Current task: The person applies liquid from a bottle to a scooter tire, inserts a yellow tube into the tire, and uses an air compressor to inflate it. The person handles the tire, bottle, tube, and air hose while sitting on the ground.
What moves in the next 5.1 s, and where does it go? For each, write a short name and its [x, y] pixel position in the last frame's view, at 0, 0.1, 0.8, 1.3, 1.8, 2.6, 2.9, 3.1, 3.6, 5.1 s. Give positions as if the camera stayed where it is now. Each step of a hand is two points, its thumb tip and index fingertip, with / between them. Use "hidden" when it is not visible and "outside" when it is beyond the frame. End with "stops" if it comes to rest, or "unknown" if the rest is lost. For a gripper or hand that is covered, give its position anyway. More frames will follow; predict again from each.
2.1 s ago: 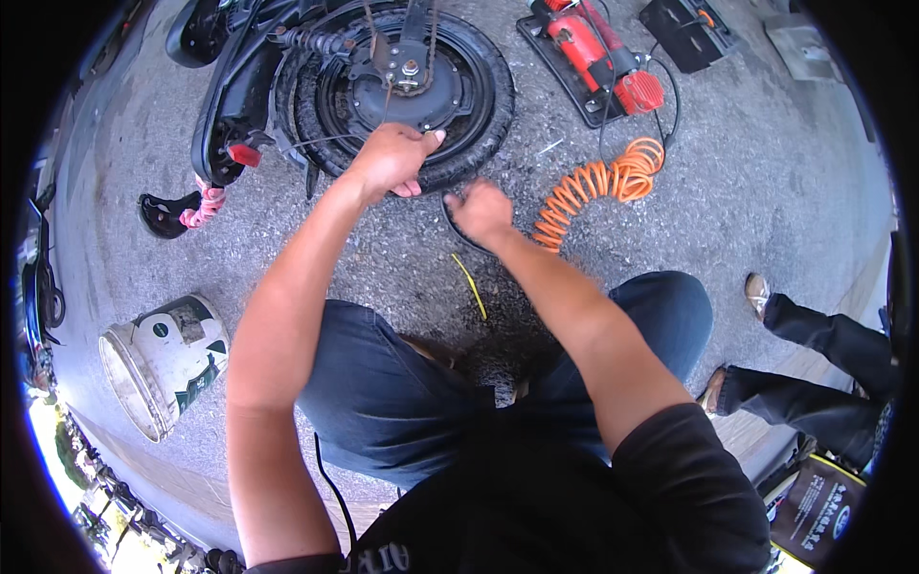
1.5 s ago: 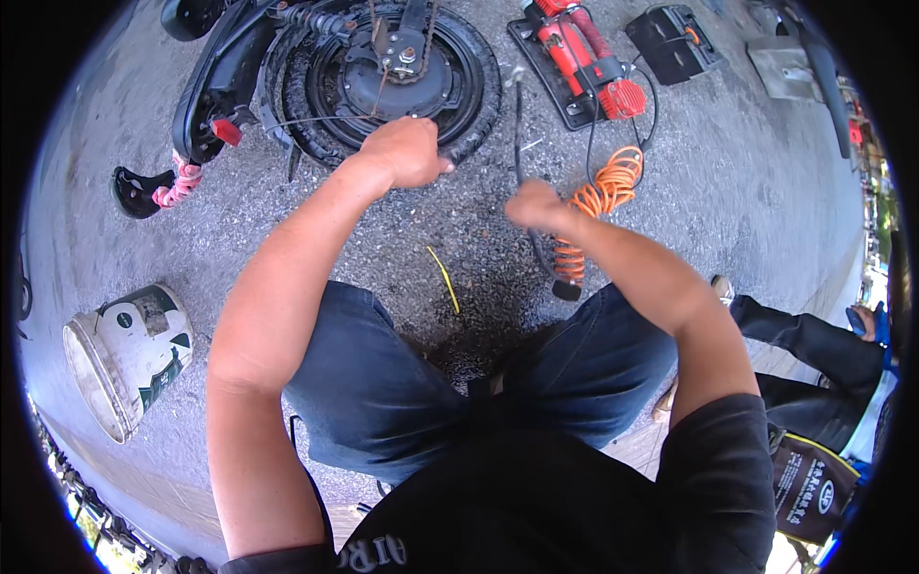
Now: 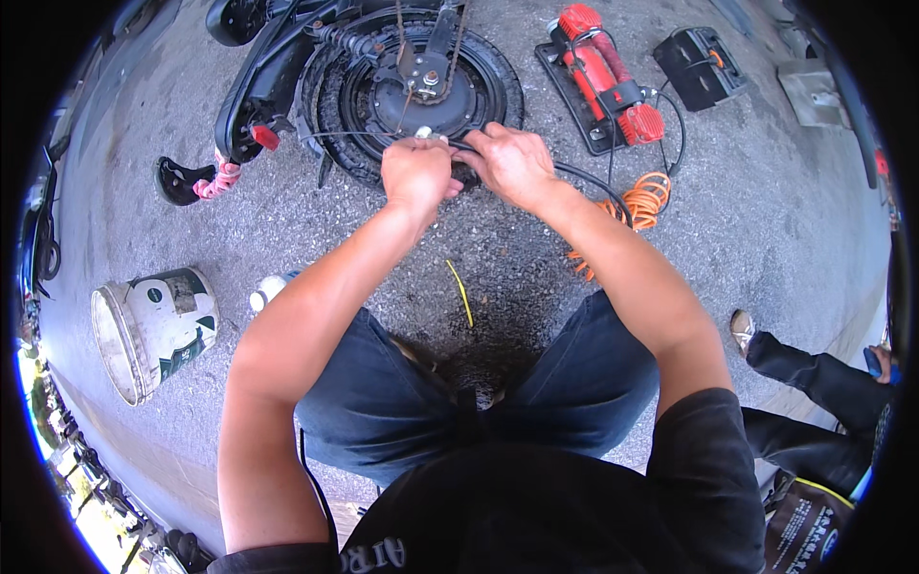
air hose with orange coil and black end: [638, 205] [630, 203] [621, 197] [636, 198] [643, 203] [629, 198] [623, 196] [619, 197] [617, 195] [607, 160]
left hand: [441, 139]/[446, 152] [423, 131]/[424, 144] [408, 123]/[427, 142] [418, 125]/[439, 146] [431, 129]/[450, 143] [410, 117]/[446, 145] [415, 114]/[447, 142] [418, 113]/[449, 142] [420, 113]/[449, 141] [408, 216]/[386, 225]
right hand: [460, 155]/[471, 144] [459, 147]/[471, 141] [464, 149]/[479, 155] [473, 153]/[486, 159] [446, 156]/[443, 133] [437, 130]/[447, 137] [434, 125]/[445, 142] [434, 134]/[452, 140] [438, 137]/[450, 144] [612, 95]/[634, 74]

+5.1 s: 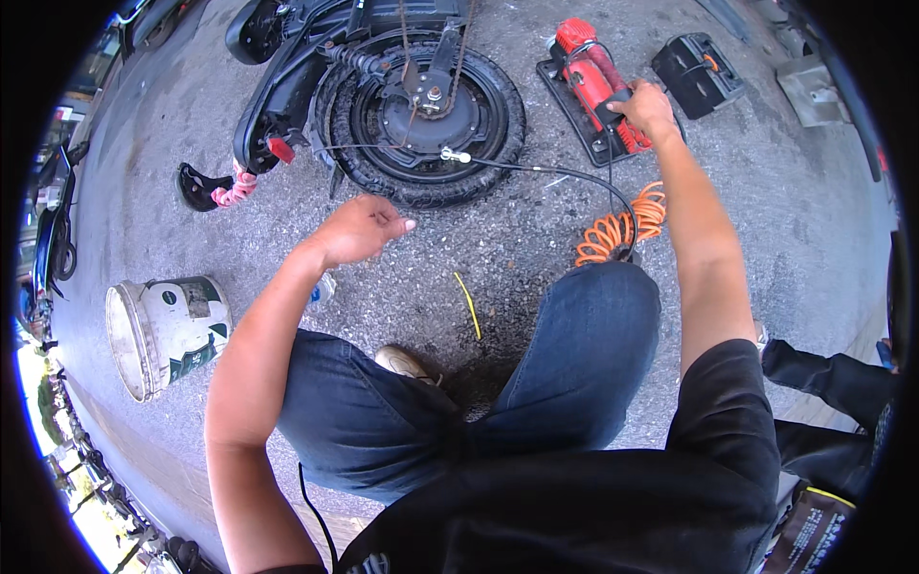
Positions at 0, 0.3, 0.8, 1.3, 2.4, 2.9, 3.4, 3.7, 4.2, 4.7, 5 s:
left hand: [414, 225]/[393, 235] [414, 228]/[389, 236] [384, 156]/[383, 172] [389, 162]/[378, 164] [371, 160]/[359, 163] stops
right hand: [611, 106]/[632, 84] [610, 100]/[631, 82] [501, 185]/[513, 193] [504, 90]/[525, 112] [476, 93]/[504, 92] [471, 93]/[494, 85] stops

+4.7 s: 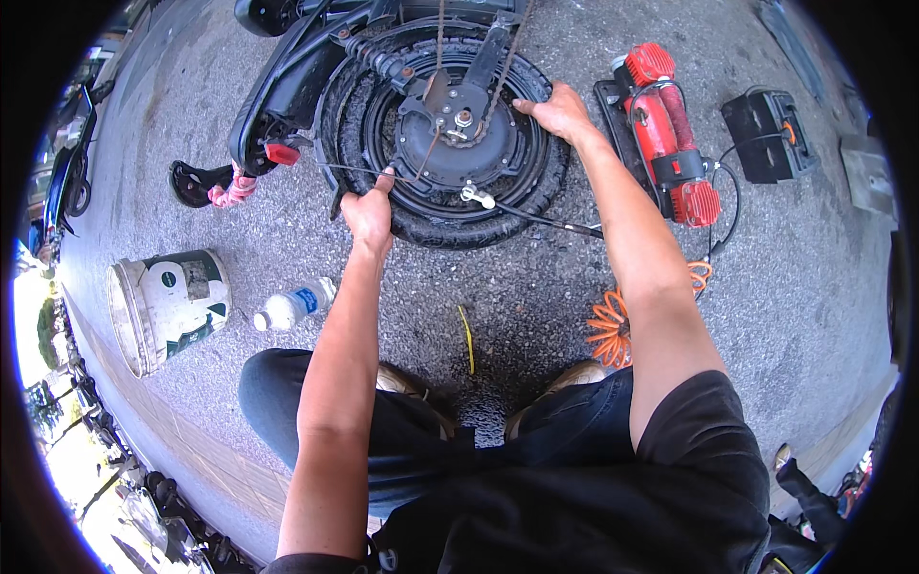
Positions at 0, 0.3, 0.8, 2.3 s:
right hand: [516, 103]/[548, 94] [515, 103]/[549, 95] [512, 96]/[540, 89] [493, 84]/[510, 51]

